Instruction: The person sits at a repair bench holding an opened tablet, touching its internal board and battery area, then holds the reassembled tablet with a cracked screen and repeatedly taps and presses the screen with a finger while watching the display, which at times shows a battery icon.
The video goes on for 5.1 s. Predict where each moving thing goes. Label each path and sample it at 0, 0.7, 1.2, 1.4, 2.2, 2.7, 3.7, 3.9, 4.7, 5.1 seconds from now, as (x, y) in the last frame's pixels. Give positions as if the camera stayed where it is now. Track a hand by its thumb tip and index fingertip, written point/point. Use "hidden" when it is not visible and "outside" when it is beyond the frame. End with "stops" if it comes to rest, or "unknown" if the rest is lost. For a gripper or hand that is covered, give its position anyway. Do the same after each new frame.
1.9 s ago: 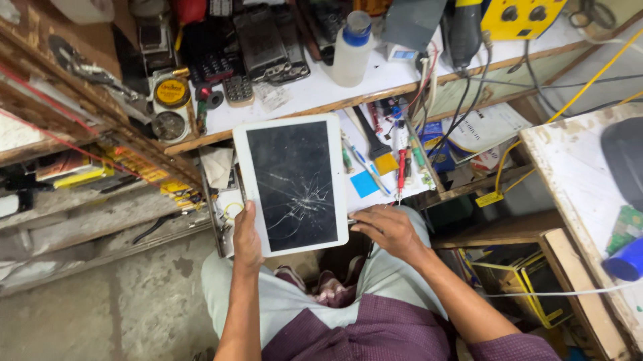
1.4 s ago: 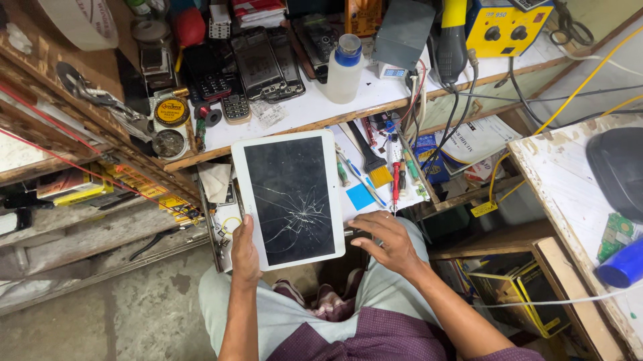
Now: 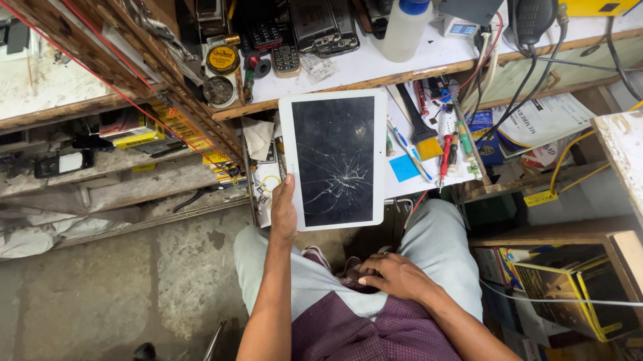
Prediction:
left hand: (287, 177)/(303, 171) (287, 185)/(304, 179) (289, 188)/(306, 181) (290, 188)/(306, 180) (291, 188)/(309, 183) (293, 187)/(310, 181) stops
right hand: (362, 281)/(363, 270) (363, 288)/(364, 278) (366, 293)/(367, 282) (368, 294)/(368, 283) (368, 295)/(369, 285) (367, 294)/(367, 287) (405, 171)/(392, 164) (401, 170)/(390, 165) (394, 175)/(390, 170) (392, 175)/(388, 170)

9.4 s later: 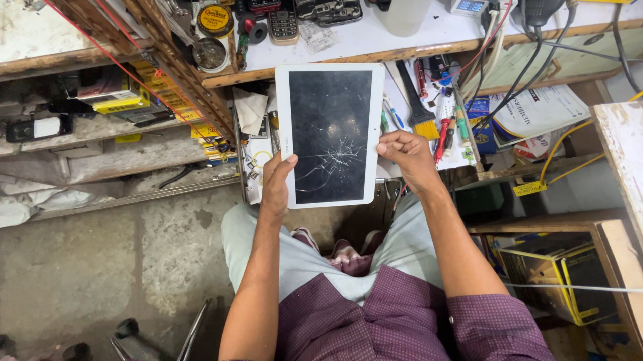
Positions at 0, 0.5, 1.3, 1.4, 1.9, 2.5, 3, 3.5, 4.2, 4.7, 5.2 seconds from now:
left hand: (293, 158)/(298, 157) (295, 157)/(299, 158) (295, 162)/(299, 155) (294, 163)/(300, 150) (296, 164)/(299, 159) (296, 171)/(302, 155) stops

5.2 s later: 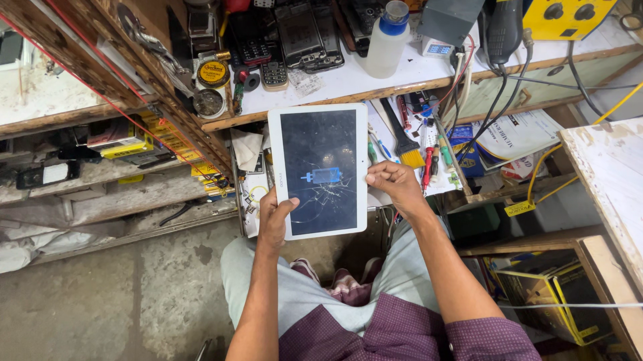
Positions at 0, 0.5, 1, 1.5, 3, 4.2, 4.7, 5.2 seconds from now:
left hand: (294, 202)/(300, 184) (297, 201)/(302, 186) (287, 191)/(296, 191) (273, 189)/(288, 200) (289, 191)/(294, 201) stops

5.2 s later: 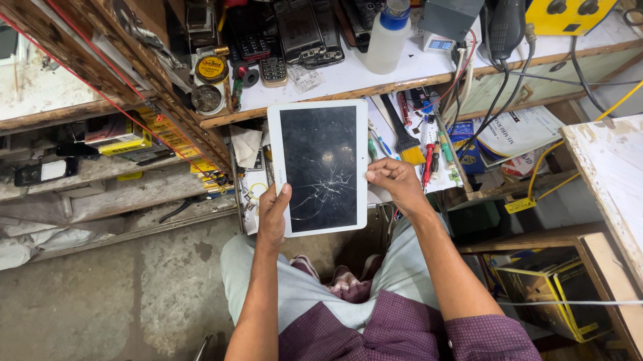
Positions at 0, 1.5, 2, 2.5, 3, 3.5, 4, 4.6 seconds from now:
right hand: (369, 175)/(366, 170) (369, 174)/(366, 170) (368, 173)/(365, 169) (367, 174)/(365, 170) (367, 175)/(365, 171) (373, 170)/(369, 164) (350, 242)/(375, 207) (353, 231)/(379, 196)

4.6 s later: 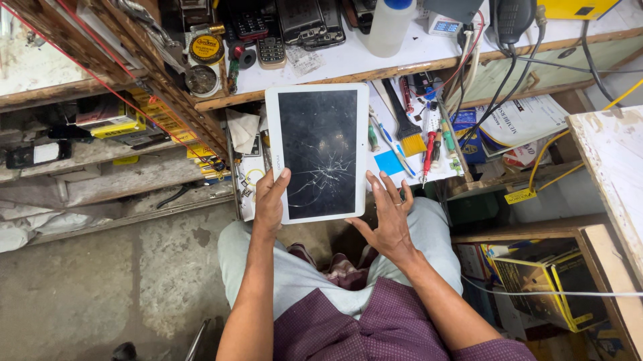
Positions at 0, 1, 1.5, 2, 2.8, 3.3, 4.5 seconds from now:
left hand: (287, 171)/(292, 175) (286, 170)/(292, 175) (283, 170)/(289, 178) (279, 167)/(288, 178) (272, 168)/(281, 183) (273, 168)/(280, 184) (291, 169)/(294, 166)
right hand: (349, 219)/(376, 184) (348, 217)/(373, 183) (348, 218)/(372, 183) (354, 211)/(381, 170) (367, 152)/(362, 133) stops

